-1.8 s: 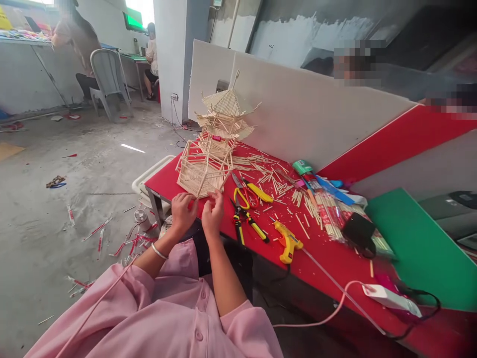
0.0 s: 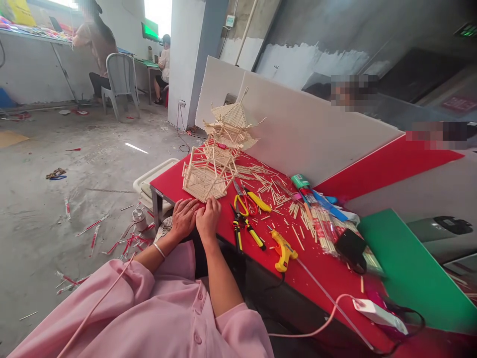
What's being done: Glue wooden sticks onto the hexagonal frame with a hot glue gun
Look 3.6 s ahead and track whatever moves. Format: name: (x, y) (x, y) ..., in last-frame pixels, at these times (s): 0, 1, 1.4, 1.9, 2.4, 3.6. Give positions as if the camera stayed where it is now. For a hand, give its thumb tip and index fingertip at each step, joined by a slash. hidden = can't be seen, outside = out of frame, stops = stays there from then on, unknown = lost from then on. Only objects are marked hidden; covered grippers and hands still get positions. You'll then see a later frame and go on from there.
left hand: (196, 211)/(201, 205) (193, 211)/(199, 205) (183, 187)/(184, 184) (184, 191)/(189, 189) (187, 195)/(190, 190) (189, 196)/(190, 188)
right hand: (206, 208)/(206, 197) (205, 208)/(205, 197) (207, 207)/(207, 197) (211, 206)/(212, 197) stops

